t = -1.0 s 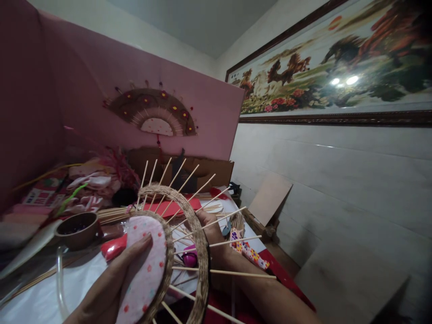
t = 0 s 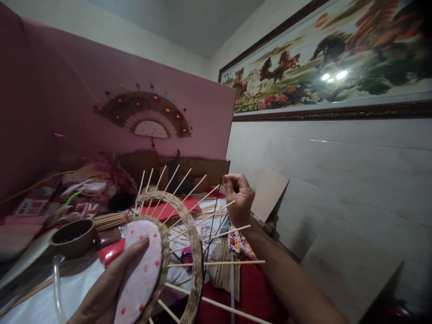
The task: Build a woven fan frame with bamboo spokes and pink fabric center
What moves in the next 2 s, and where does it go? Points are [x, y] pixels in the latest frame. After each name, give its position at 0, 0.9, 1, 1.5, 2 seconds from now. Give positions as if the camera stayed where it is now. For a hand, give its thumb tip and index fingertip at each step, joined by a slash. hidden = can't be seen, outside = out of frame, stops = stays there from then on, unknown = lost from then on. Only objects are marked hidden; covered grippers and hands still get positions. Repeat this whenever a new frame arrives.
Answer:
black cord: [215, 214] [205, 221] [206, 217] [220, 218] [212, 219]
left hand: [153, 247]/[162, 247] [157, 248]/[166, 246] [157, 250]/[165, 246] [161, 252]/[166, 248] [162, 252]/[165, 245]
right hand: [224, 179]/[223, 181] [206, 194]/[207, 200] [208, 190]/[208, 196] [227, 186]/[227, 189] [216, 187]/[217, 190]

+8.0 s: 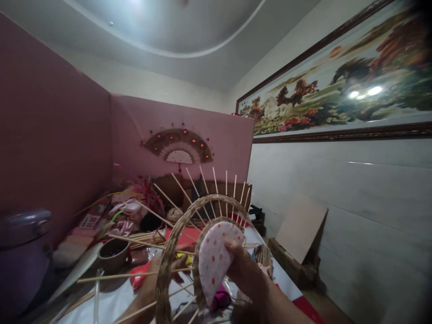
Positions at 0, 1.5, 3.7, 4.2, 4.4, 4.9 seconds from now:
woven bamboo fan frame with pink center: [203, 238] [212, 256] [217, 254] [225, 240] [229, 234] [231, 230]
black cord: [159, 218] [172, 244] [178, 251] [187, 261] stops
left hand: [195, 259]/[194, 253] [190, 278]/[188, 266] [189, 276]/[193, 267] [182, 270]/[190, 262] [182, 272]/[189, 265] [181, 272]/[185, 262]
right hand: [224, 242]/[213, 240] [223, 253]/[218, 260] [226, 248]/[220, 253] unknown

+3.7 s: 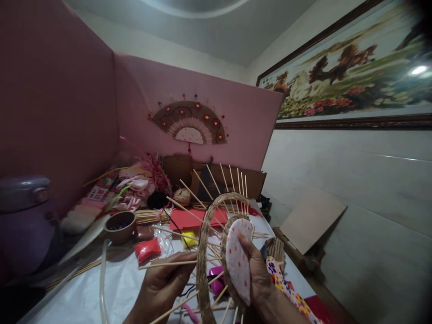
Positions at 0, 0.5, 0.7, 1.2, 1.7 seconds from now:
woven bamboo fan frame with pink center: [224, 241] [234, 228] [238, 222] [242, 218] [243, 212]
black cord: [182, 236] [192, 247] [193, 246] [191, 244] [203, 258]
left hand: [193, 264]/[198, 255] [186, 256]/[195, 248] [186, 258]/[193, 251] [185, 257]/[190, 247] [190, 272]/[202, 264]

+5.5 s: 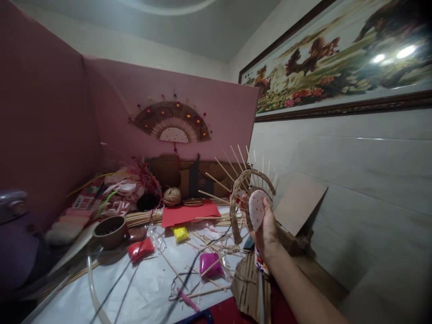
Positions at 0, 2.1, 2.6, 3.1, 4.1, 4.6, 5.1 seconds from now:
woven bamboo fan frame with pink center: [250, 196] [236, 204] [234, 206] [226, 214] [219, 221] [213, 223] [206, 224]
black cord: hidden [157, 253] hidden hidden [125, 291] [107, 287] [103, 287]
right hand: [263, 198]/[253, 194] [250, 204]/[242, 202] [248, 205]/[242, 204] [237, 209]/[228, 209] [231, 213]/[223, 216] unknown

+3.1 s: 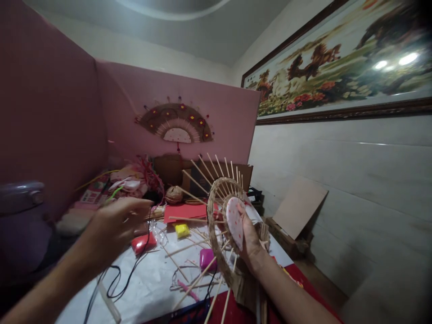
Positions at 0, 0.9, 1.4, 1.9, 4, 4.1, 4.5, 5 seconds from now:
woven bamboo fan frame with pink center: [226, 212] [219, 217] [213, 218] [206, 219] [236, 196] [237, 194] [235, 195] [234, 196]
black cord: hidden [133, 272] [116, 269] [113, 268] [119, 268] stops

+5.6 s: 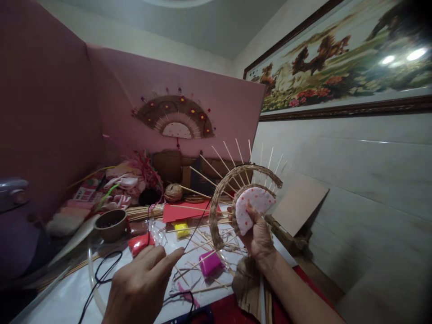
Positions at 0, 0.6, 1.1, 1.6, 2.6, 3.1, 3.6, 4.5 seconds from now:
woven bamboo fan frame with pink center: [241, 193] [235, 199] [237, 198] [235, 199] [232, 201] [236, 199] stops
black cord: [108, 272] [115, 283] [114, 282] [111, 282] [113, 284] [113, 284] [111, 282] [114, 285]
left hand: [173, 264]/[183, 252] [190, 288]/[207, 269] [193, 276]/[202, 264] [173, 266]/[182, 256] [187, 278]/[204, 264] [184, 260]/[184, 260] [178, 255]/[177, 254] [198, 279]/[207, 274]

